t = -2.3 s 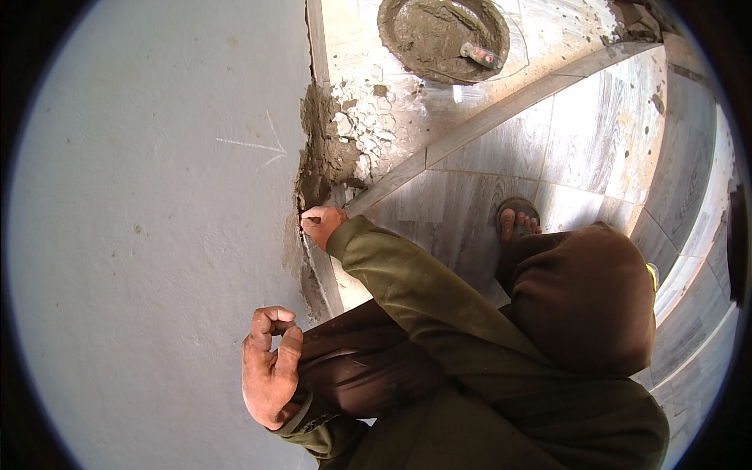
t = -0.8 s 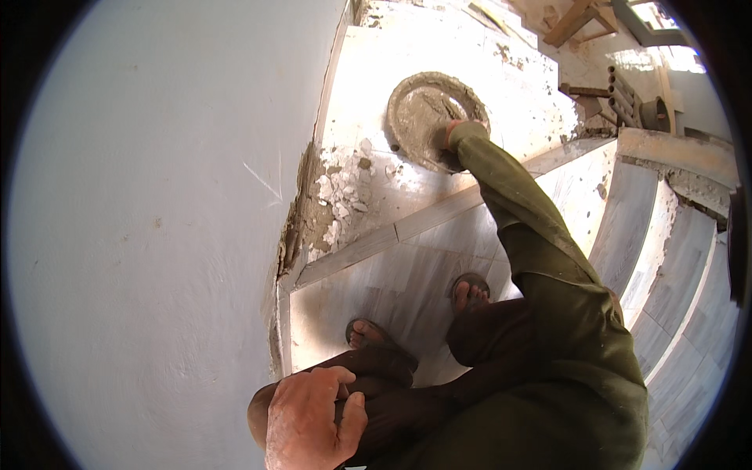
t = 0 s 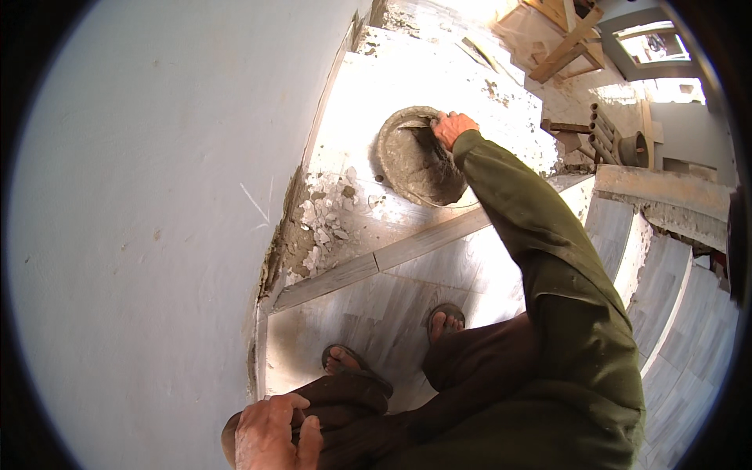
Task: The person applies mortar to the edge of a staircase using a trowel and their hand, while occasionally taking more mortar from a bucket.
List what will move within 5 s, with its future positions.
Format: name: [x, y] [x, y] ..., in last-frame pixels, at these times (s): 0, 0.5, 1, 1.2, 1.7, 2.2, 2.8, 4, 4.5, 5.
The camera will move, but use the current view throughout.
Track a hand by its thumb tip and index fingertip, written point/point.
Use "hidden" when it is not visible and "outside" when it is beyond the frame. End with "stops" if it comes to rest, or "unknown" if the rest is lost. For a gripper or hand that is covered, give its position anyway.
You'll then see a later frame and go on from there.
mortar-covered trowel: [421, 125] [425, 136] [428, 133] [423, 166] [443, 144] [443, 148] [419, 146] [285, 302] [270, 306] [263, 303]
left hand: [310, 421]/[300, 404] [301, 417]/[292, 403] [309, 416]/[300, 402] [302, 414]/[293, 401] [300, 413]/[289, 400] [309, 409]/[298, 397] [346, 408]/[335, 397] [381, 397]/[374, 383] [372, 396]/[366, 382] [371, 393]/[369, 377]
right hand: [444, 132]/[446, 126] [443, 154]/[445, 149] [438, 152]/[439, 143] [438, 178]/[437, 171] [439, 168]/[448, 161] [432, 164]/[437, 164] [439, 145]/[438, 147] [312, 291]/[322, 289] [281, 302]/[286, 301] [263, 304]/[267, 306]

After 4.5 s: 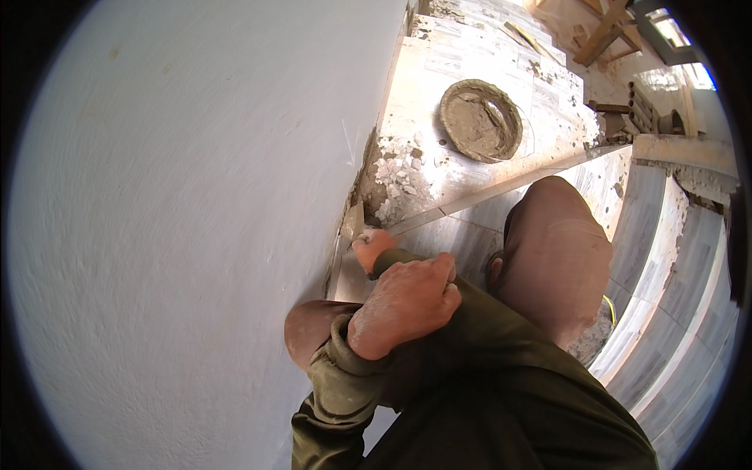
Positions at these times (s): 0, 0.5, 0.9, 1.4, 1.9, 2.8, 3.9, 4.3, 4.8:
mortar-covered trowel: [357, 226] [348, 221] [347, 229] [375, 220] [359, 207] [369, 221] [387, 203] [381, 202] [374, 208]
left hand: [447, 286]/[442, 276] [447, 282]/[445, 271] [447, 282]/[443, 272] [449, 285]/[444, 275] [443, 286]/[440, 274] [447, 290]/[441, 279] [452, 296]/[449, 282] [454, 314]/[452, 297] [438, 329]/[439, 307]
right hand: [359, 241]/[362, 242] [343, 240]/[345, 244] [341, 251]/[347, 248] [370, 234]/[374, 232] [350, 219]/[355, 226] [376, 238]/[381, 241] [391, 219]/[390, 226] [391, 212]/[395, 216] [384, 220]/[387, 227]

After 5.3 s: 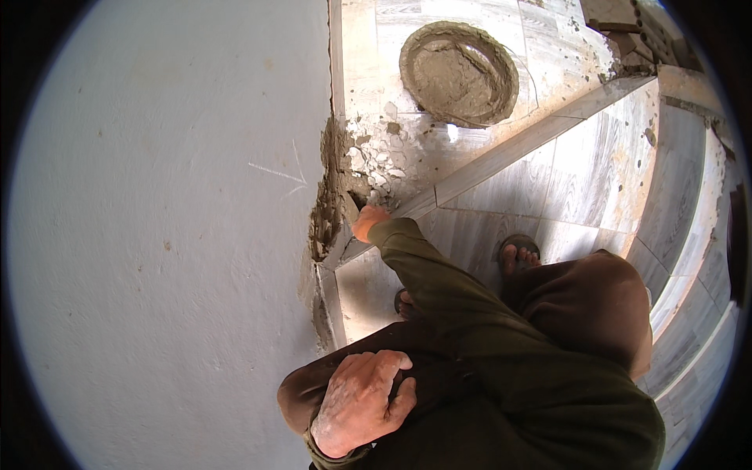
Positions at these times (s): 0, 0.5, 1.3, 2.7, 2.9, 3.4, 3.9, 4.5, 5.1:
mortar-covered trowel: [353, 210] [340, 224] [329, 259] [530, 26] [479, 54] [464, 55] [447, 88] [457, 112] [465, 91]
left hand: [406, 381]/[403, 363] [410, 377]/[405, 358] [411, 367]/[406, 352] [388, 405]/[378, 388] [379, 400]/[367, 383] [365, 391]/[355, 375] [384, 399]/[372, 386] [385, 409]/[371, 396] [391, 397]/[380, 379]
right hand: [358, 222]/[365, 223] [339, 243]/[350, 239] [329, 284]/[337, 280] [559, 62]/[554, 48] [504, 61]/[502, 53] [485, 70]/[487, 67] [471, 108]/[471, 97] [456, 118]/[460, 121] [486, 95]/[485, 100]

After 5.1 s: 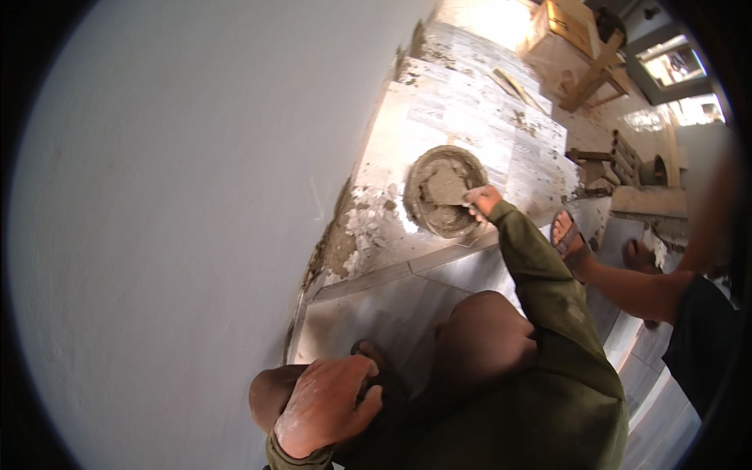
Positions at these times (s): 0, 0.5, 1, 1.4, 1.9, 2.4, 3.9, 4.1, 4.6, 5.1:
mortar-covered trowel: [450, 190] [390, 208] [350, 257] [338, 264] [330, 268] [314, 272] [346, 241] [329, 229] [357, 248] [331, 262]
left hand: [376, 393]/[368, 375] [400, 392]/[395, 374] [411, 394]/[407, 375] [406, 398]/[402, 380] [397, 397]/[394, 380] [401, 392]/[398, 375] [409, 383]/[406, 365] [398, 386]/[395, 367] [404, 395]/[401, 378] [377, 384]/[373, 365]
right hand: [465, 197]/[463, 201] [417, 203]/[417, 210] [369, 257]/[372, 262] [347, 274]/[352, 280] [321, 282]/[326, 284] [305, 291]/[313, 289] [326, 234]/[333, 238] [340, 236]/[349, 245] [365, 265]/[368, 265] [336, 276]/[339, 285]

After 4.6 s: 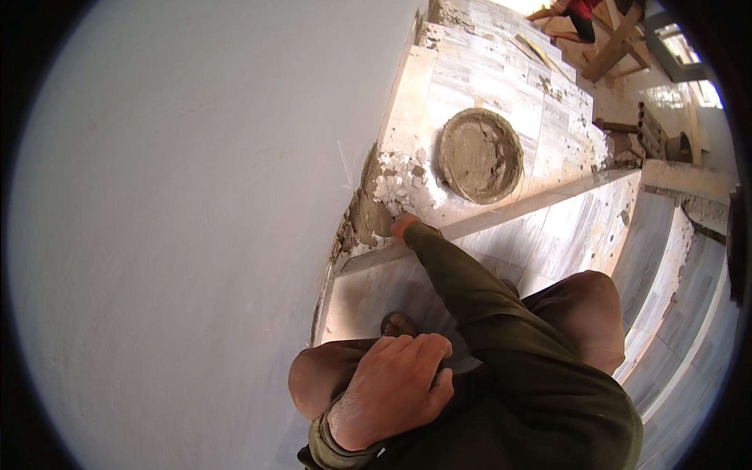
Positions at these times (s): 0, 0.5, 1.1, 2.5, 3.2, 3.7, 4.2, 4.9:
mortar-covered trowel: [381, 220] [355, 234] [353, 221] [374, 214] [350, 236] [344, 242] [338, 250] [368, 238]
left hand: [441, 373]/[438, 355] [410, 362]/[406, 342] [410, 353]/[406, 335] [444, 343]/[437, 325] [442, 342]/[434, 327] [442, 328]/[434, 312] [431, 321]/[424, 305] [453, 353]/[448, 336]
right hand: [389, 237]/[393, 236] [361, 249]/[364, 258] [356, 225]/[359, 235] [391, 224]/[396, 225] [362, 241]/[361, 250] [355, 246]/[356, 257] [346, 258]/[349, 266] [377, 266]/[377, 260]

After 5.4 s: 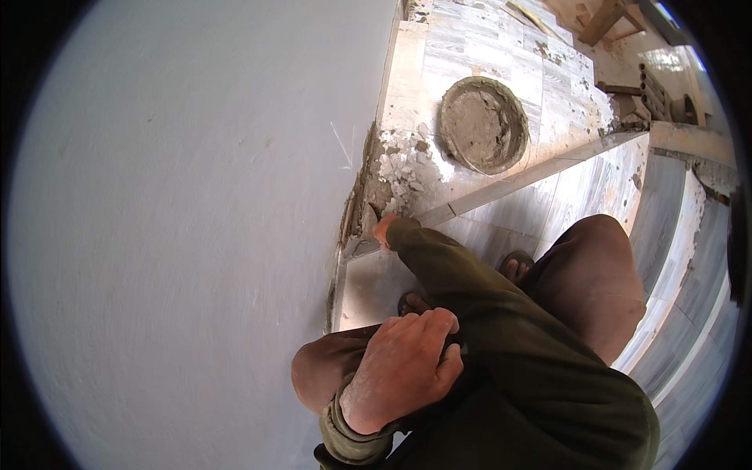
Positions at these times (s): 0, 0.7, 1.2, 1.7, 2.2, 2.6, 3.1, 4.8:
mortar-covered trowel: [370, 220] [361, 233] [359, 238] [361, 234] [370, 209] [370, 202] [379, 213] [388, 202]
left hand: [454, 348]/[449, 330] [454, 334]/[449, 318] [449, 319]/[446, 304] [455, 314]/[450, 295] [448, 308]/[442, 294] [453, 308]/[447, 292] [463, 309]/[457, 293] [479, 341]/[477, 323]
right hand: [387, 242]/[392, 244] [376, 251]/[382, 255] [369, 251]/[372, 259] [379, 243]/[381, 248] [384, 211]/[386, 221] [394, 206]/[391, 212] [401, 220]/[401, 227] [396, 214]/[397, 218]

